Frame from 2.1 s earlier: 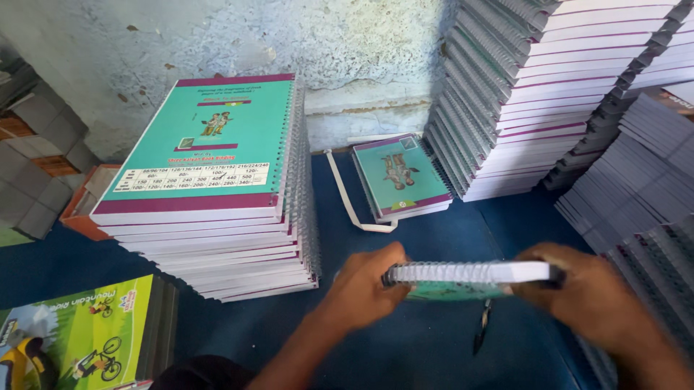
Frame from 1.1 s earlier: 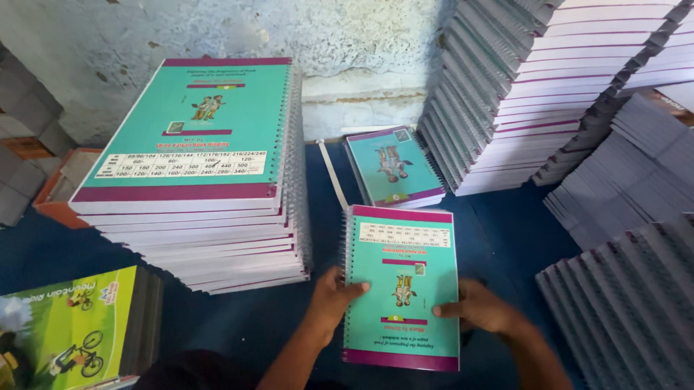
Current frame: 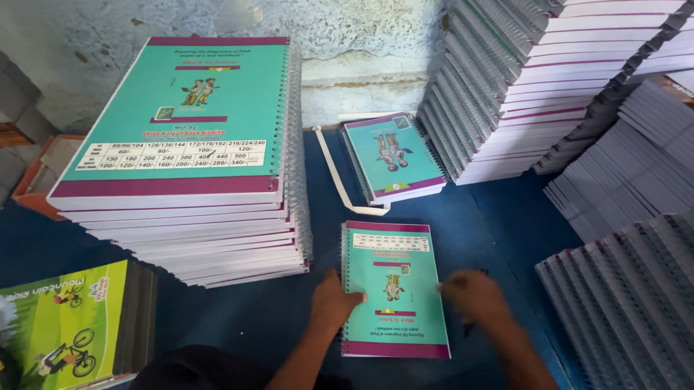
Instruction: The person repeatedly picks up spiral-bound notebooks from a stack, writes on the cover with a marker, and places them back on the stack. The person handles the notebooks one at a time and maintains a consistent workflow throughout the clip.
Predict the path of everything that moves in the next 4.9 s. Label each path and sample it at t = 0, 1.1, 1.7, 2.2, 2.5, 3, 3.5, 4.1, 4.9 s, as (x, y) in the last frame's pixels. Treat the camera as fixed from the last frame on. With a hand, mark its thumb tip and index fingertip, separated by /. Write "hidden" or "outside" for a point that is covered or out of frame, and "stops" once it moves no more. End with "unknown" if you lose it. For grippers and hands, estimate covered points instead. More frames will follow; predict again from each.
black marker pen: (473, 309) (456, 248) (408, 245) (403, 247) (404, 247) (406, 248) (416, 244) (468, 265) (467, 274)
left hand: (364, 297)/(339, 278) (366, 297)/(338, 276) (363, 299)/(337, 276) (364, 300)/(335, 275) (363, 299)/(335, 276) (362, 300)/(334, 277) (364, 300)/(335, 277) (365, 297)/(341, 277) (364, 290)/(359, 278)
right hand: (440, 288)/(448, 291) (450, 239)/(451, 243) (397, 241)/(390, 237) (391, 243)/(385, 242) (391, 245)/(385, 242) (391, 245)/(386, 243) (399, 240)/(395, 238) (455, 284)/(465, 294) (440, 287)/(452, 293)

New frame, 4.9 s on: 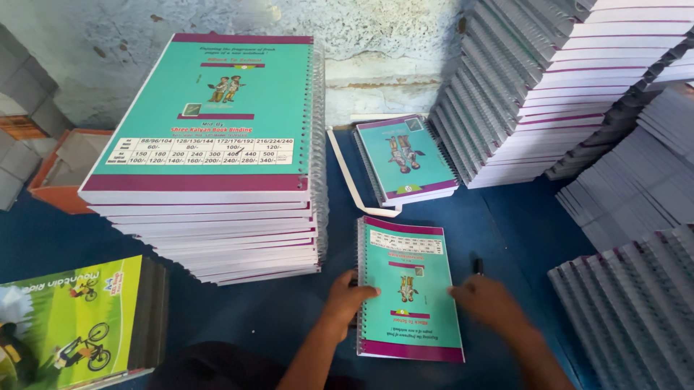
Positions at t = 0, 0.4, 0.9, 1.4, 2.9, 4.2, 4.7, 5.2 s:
teal spiral notebook: (408, 289) (406, 289) (410, 286) (453, 284) (213, 104) (206, 105) (207, 100) (207, 100)
left hand: (377, 292)/(372, 279) (380, 303)/(370, 275) (384, 306)/(377, 267) (419, 310)/(411, 258) (124, 114)/(104, 73) (113, 113)/(44, 55) (307, 244)/(308, 205) (401, 300)/(397, 268)
right hand: (452, 290)/(463, 297) (430, 305)/(457, 291) (431, 302)/(448, 298) (501, 297)/(494, 290) (271, 100)/(284, 107) (285, 96)/(299, 112) (439, 173)/(424, 182) (450, 262)/(445, 267)

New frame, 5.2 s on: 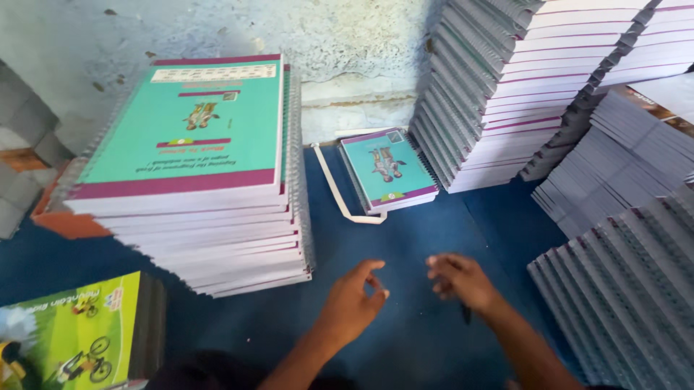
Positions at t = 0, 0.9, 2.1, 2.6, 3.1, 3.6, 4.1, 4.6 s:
teal spiral notebook: (387, 167) (387, 167) (390, 161) (389, 163) (388, 161) (403, 183) (418, 194) (461, 225)
left hand: (386, 294)/(381, 266) (382, 284)/(368, 257) (385, 286)/(370, 261) (384, 287)/(370, 264) (383, 288)/(370, 266) (382, 280)/(366, 258) (378, 277)/(361, 252) (404, 278)/(381, 234)
right hand: (433, 260)/(430, 266) (442, 191)/(444, 199) (429, 173)/(435, 179) (424, 170)/(427, 176) (413, 181)/(415, 179) (427, 203)/(424, 210) (441, 210)/(437, 212) (493, 224)/(486, 225)

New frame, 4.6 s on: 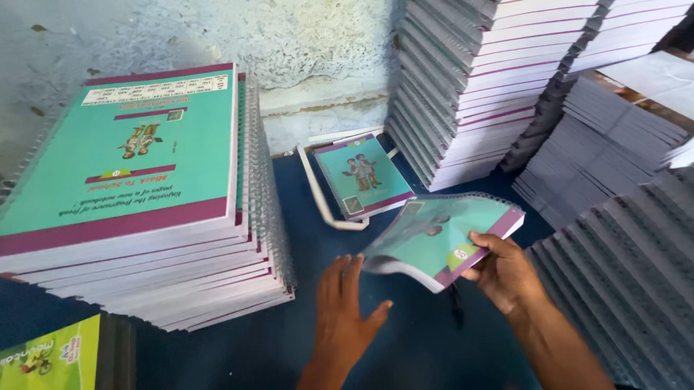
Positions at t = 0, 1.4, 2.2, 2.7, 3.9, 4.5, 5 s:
teal spiral notebook: (442, 236) (391, 286) (385, 304) stops
black marker pen: (457, 307) (457, 307) (457, 307) (450, 274) (453, 314) (441, 323) (438, 327)
left hand: (386, 303)/(357, 257) (365, 286)/(361, 275) (359, 287)/(357, 288) (362, 309)/(345, 292) (356, 307)/(338, 291) stops
right hand: (476, 233)/(468, 234) (429, 305)/(441, 277) (414, 309)/(440, 290) (434, 298)/(447, 296) (439, 303)/(436, 314) (423, 329)/(417, 327) (420, 333)/(413, 330)

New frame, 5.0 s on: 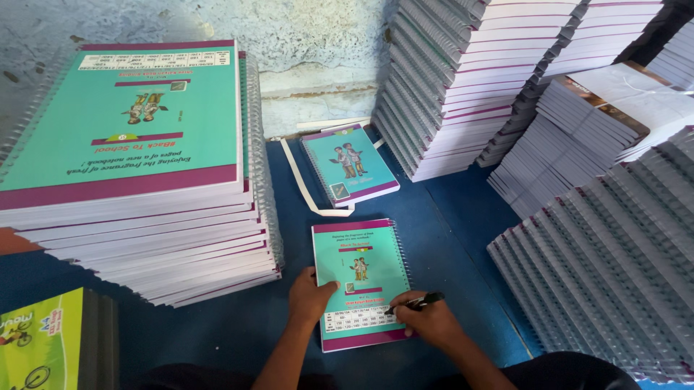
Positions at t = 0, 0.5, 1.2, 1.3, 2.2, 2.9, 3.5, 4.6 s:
teal spiral notebook: (362, 283) (362, 283) (362, 283) (362, 283) (362, 283) (363, 282) (364, 284) (432, 208)
black marker pen: (415, 303) (413, 305) (418, 299) (427, 289) (445, 274) (441, 287) stops
left hand: (336, 284)/(320, 270) (336, 284)/(319, 270) (336, 285)/(319, 271) (336, 284)/(319, 271) (331, 281)/(326, 279) (337, 284)/(326, 276) (333, 287)/(320, 269) (369, 203)/(343, 173)
right hand: (398, 310)/(392, 308) (397, 313)/(390, 310) (402, 303)/(398, 301) (406, 296)/(403, 285) (427, 286)/(444, 298) (387, 288)/(417, 284) (393, 286)/(397, 281) (475, 219)/(469, 195)

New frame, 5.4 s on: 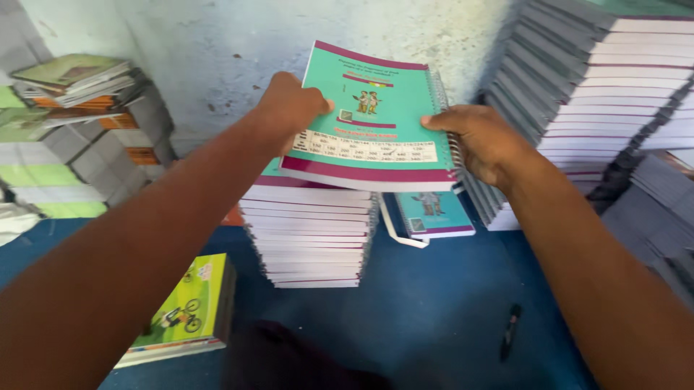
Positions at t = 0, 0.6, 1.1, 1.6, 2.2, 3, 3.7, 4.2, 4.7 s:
teal spiral notebook: (369, 117) (315, 129) (317, 135) stops
left hand: (332, 104)/(322, 103) (277, 123)/(261, 114) (283, 129)/(257, 114) (286, 133)/(259, 117) (288, 132)/(264, 120) (461, 177)/(468, 161) (421, 286)/(426, 274) (426, 259)/(423, 244) (424, 228)/(408, 219)
right hand: (427, 121)/(419, 126) (358, 140)/(365, 140) (358, 145)/(375, 139) (358, 144)/(380, 137) (365, 134)/(382, 134) (488, 194)/(471, 207) (497, 272)/(482, 283) (475, 271)/(469, 289) (460, 285)/(460, 300)

